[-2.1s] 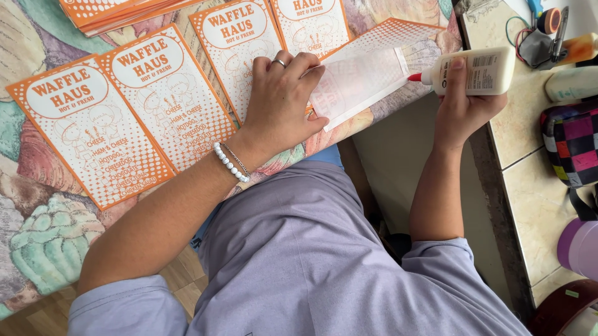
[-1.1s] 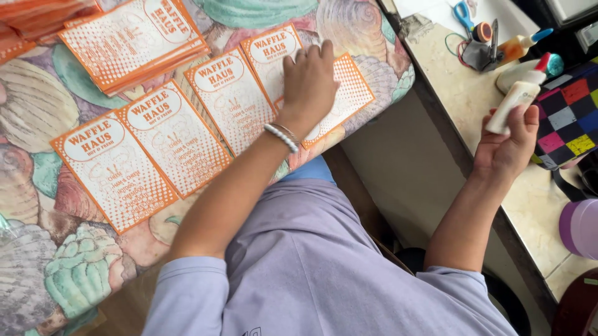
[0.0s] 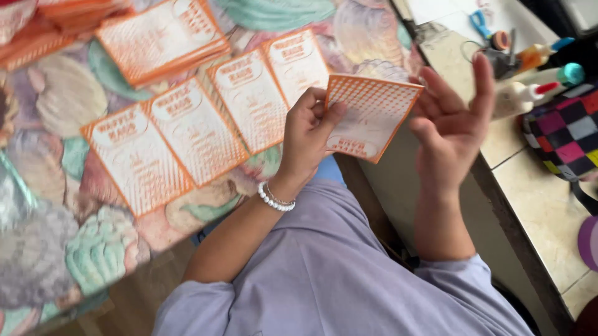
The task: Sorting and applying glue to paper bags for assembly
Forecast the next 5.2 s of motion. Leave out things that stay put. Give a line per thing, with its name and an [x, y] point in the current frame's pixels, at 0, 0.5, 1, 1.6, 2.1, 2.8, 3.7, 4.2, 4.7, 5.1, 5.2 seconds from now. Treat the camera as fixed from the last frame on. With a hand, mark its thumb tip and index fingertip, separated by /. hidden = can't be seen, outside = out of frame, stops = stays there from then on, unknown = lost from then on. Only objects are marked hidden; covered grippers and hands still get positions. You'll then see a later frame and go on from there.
orange and white Waffle Haus paper bag: [366, 117] [323, 136] [302, 144] [293, 127] [312, 128] [323, 126] [336, 127] [327, 148] [333, 144] stops
left hand: [343, 104]/[337, 105] [303, 113]/[295, 100] [299, 123]/[299, 123] [254, 120]/[249, 119] [266, 101]/[266, 103] [261, 114]/[261, 109] [263, 114]/[240, 84] [316, 177]/[317, 143] [311, 177]/[316, 144] [312, 173]/[312, 138] [314, 171]/[312, 135]
right hand: [414, 126]/[482, 63] [345, 108]/[393, 63] [310, 128]/[314, 107] [336, 120]/[354, 66] [379, 107]/[425, 30] [396, 87]/[452, 35] [381, 79]/[392, 71] [335, 142]/[333, 122] [356, 133]/[351, 112] [393, 149]/[404, 135] [368, 171]/[364, 163]

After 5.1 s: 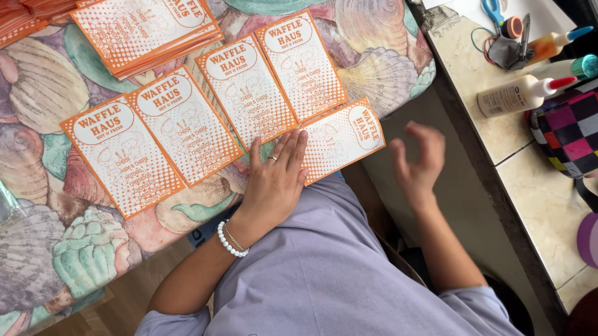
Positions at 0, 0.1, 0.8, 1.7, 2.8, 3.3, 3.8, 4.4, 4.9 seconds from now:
white glue bottle with red tip: [515, 95] [515, 95] [515, 95] [515, 95] [515, 95] [515, 95] [515, 95] [516, 79] [536, 71]
orange and white Waffle Haus paper bag: [334, 142] [333, 140] [381, 69] [367, 47] stops
orange and white Waffle Haus paper bag: [301, 65] [301, 65] [301, 65] [304, 53] [301, 58] [280, 74] [292, 73] [302, 80] [306, 79]
left hand: [309, 169]/[309, 132] [311, 167]/[309, 129] [313, 113]/[314, 97] [319, 96]/[313, 98] [278, 63]/[298, 41] [270, 125]/[277, 98] [279, 127]/[283, 97] [275, 131]/[277, 105] [281, 133]/[282, 105]
right hand: [394, 143]/[407, 127] [367, 164]/[363, 156] [413, 67]/[427, 37] [349, 70]/[344, 64] [312, 95]/[311, 90] [314, 126]/[311, 97] [482, 90]/[529, 111] [496, 94]/[518, 95] [555, 70]/[539, 47]

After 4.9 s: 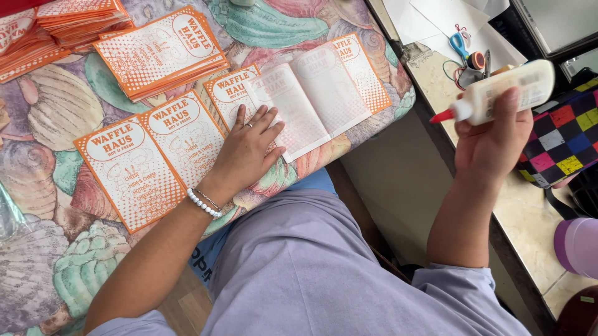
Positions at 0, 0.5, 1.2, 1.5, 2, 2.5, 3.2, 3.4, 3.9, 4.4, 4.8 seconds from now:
white glue bottle with red tip: [500, 94] [403, 118] [350, 120] [346, 119] [315, 145] [321, 143] [312, 145] [337, 134] [335, 137] [349, 132] [336, 140]
right hand: [514, 93]/[500, 76] [387, 124]/[404, 112] [333, 133]/[350, 112] [338, 126]/[348, 113] [305, 143]/[318, 146] [311, 138]/[324, 144] [305, 141]/[317, 142] [331, 127]/[346, 139] [330, 131]/[344, 138] [344, 125]/[359, 128] [330, 137]/[345, 137]

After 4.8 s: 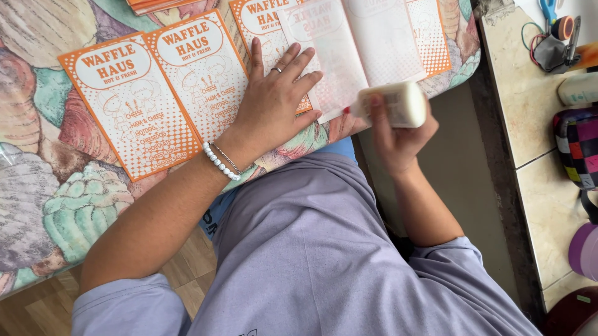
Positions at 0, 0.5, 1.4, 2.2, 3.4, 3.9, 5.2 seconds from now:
white glue bottle with red tip: [389, 105] [414, 94] [425, 95] [488, 115] [457, 71] [389, 118] [361, 135]
orange and white Waffle Haus paper bag: [355, 47] [355, 47] [358, 47] [355, 56] [337, 69] [349, 77] [349, 77]
left hand: [320, 115]/[321, 76] [318, 115]/[321, 76] [321, 114]/[322, 75] [352, 36]/outside [282, 74]/[297, 79] [306, 117]/[306, 81] [317, 136]/[307, 82]
right hand: [377, 99]/[394, 101] [405, 83]/[412, 92] [417, 84]/[421, 98] [498, 105]/[490, 111] [452, 66]/[449, 69] [372, 114]/[385, 106] [345, 126]/[361, 118]

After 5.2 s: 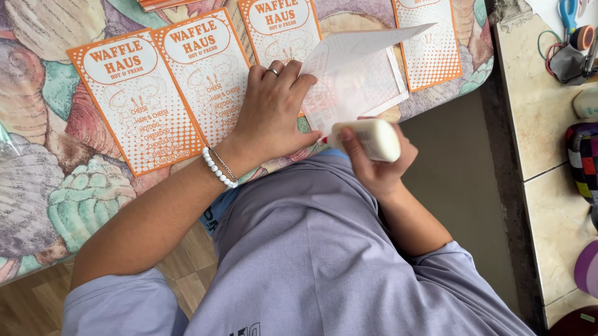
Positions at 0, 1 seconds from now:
white glue bottle with red tip: [364, 139] [384, 131]
right hand: [349, 129]/[365, 121] [373, 119]/[389, 116]

